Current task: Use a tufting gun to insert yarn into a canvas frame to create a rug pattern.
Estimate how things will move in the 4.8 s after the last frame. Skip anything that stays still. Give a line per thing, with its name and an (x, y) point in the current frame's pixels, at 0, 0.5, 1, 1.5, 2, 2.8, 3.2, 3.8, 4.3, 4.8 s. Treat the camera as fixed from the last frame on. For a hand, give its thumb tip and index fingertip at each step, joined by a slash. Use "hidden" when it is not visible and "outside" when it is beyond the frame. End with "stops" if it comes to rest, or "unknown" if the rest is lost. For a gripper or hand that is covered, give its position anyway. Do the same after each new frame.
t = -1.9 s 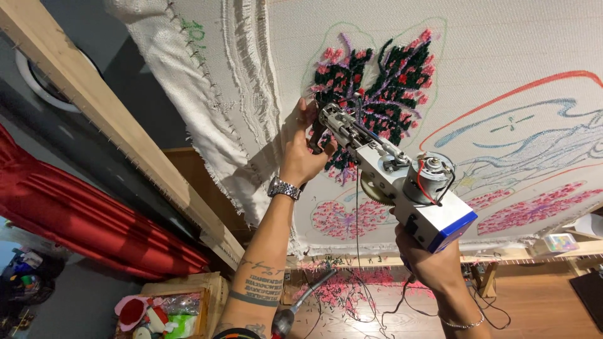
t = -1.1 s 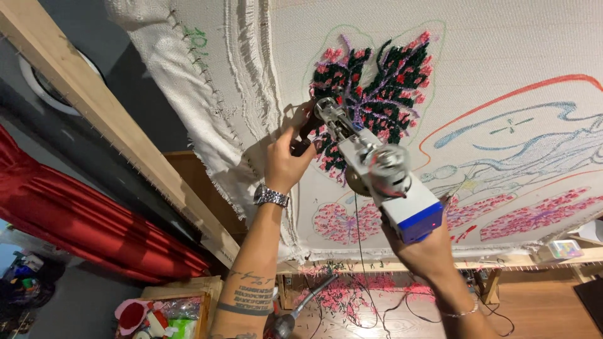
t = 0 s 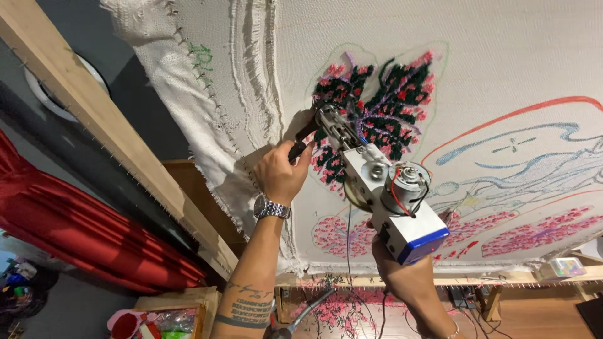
silver and blue tufting gun: (380, 184) (402, 186) (439, 202) (433, 198) (417, 192) (403, 188) (375, 180) (378, 178) (383, 181) (429, 194)
left hand: (310, 147)/(296, 148) (336, 160)/(331, 160) (377, 185)/(384, 180) (340, 156)/(327, 133) (331, 147)/(314, 106) (330, 146)/(314, 107) (338, 169)/(334, 169) (306, 144)/(288, 151) (308, 147)/(291, 153) (367, 178)/(364, 175)
right hand: (376, 241)/(376, 225) (403, 243)/(405, 228) (444, 263)/(440, 237) (441, 264)/(436, 239) (423, 254)/(420, 229) (406, 245)/(404, 223) (383, 235)/(391, 211) (368, 236)/(367, 224) (380, 239)/(379, 226) (436, 258)/(432, 236)

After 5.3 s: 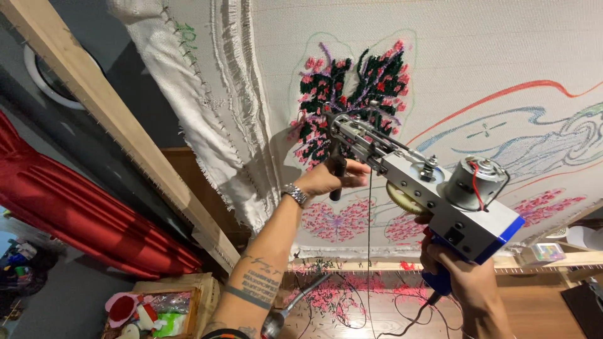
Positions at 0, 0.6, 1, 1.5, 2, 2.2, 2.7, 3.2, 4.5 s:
silver and blue tufting gun: (424, 188) (452, 204) (449, 208) (441, 209) (444, 211) (444, 211) (432, 222) (383, 247) (412, 261)
left hand: (360, 178)/(365, 171) (304, 103)/(296, 95) (292, 98)/(290, 93) (310, 101)/(306, 95) (314, 107)/(306, 102) (323, 117)/(315, 112) (362, 206)/(357, 196) (327, 232)/(330, 244) (348, 247)/(349, 253)
right hand: (430, 249)/(431, 230) (451, 266)/(448, 241) (451, 270)/(450, 246) (446, 271)/(443, 249) (448, 274)/(445, 252) (449, 277)/(447, 256) (447, 289)/(439, 265) (412, 301)/(414, 297) (439, 302)/(435, 295)

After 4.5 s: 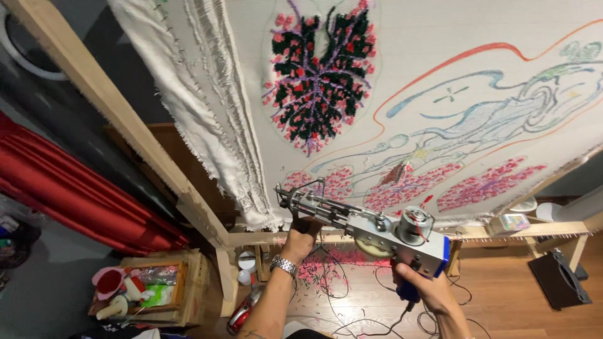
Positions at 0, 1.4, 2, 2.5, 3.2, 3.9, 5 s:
silver and blue tufting gun: (379, 232) (414, 226) (371, 221) (361, 227) (363, 228) (364, 228) (370, 203)
left hand: (320, 222)/(322, 228) (357, 213)/(342, 203) (316, 216)/(325, 225) (305, 221)/(316, 229) (307, 223)/(319, 234) (306, 222)/(318, 233) (314, 195)/(328, 204)
right hand: (400, 267)/(399, 262) (435, 269)/(433, 252) (400, 257)/(405, 252) (391, 260)/(393, 256) (391, 262)/(395, 264) (391, 261)/(395, 264) (393, 247)/(394, 241)

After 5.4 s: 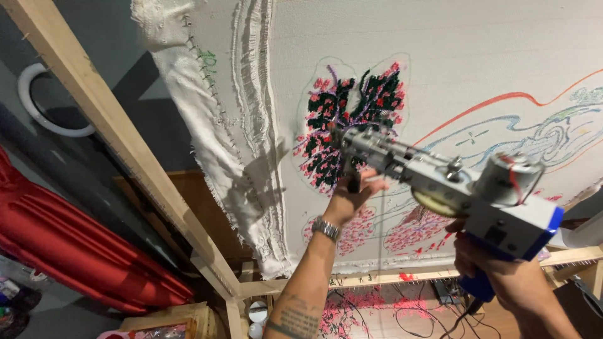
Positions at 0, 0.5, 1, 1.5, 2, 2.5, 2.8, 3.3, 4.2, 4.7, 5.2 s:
silver and blue tufting gun: (448, 191) (467, 195) (493, 215) (493, 221) (481, 205) (447, 175) (440, 170) (416, 170) (406, 165) (388, 150) (388, 159)
left hand: (376, 184)/(375, 173) (373, 184)/(372, 163) (331, 108)/(323, 98) (321, 107)/(320, 104) (327, 108)/(331, 87) (320, 108)/(329, 76) (321, 109)/(330, 77) (319, 113)/(328, 79) (327, 155)/(323, 164) (319, 144)/(307, 159) (316, 142)/(308, 146)
right hand: (459, 242)/(456, 234) (499, 229)/(496, 220) (542, 257)/(539, 249) (570, 268)/(565, 260) (531, 260)/(527, 250) (450, 231)/(449, 217) (445, 227)/(445, 214) (424, 225)/(436, 205) (397, 217)/(394, 202) (427, 205)/(440, 191) (425, 215)/(435, 197)

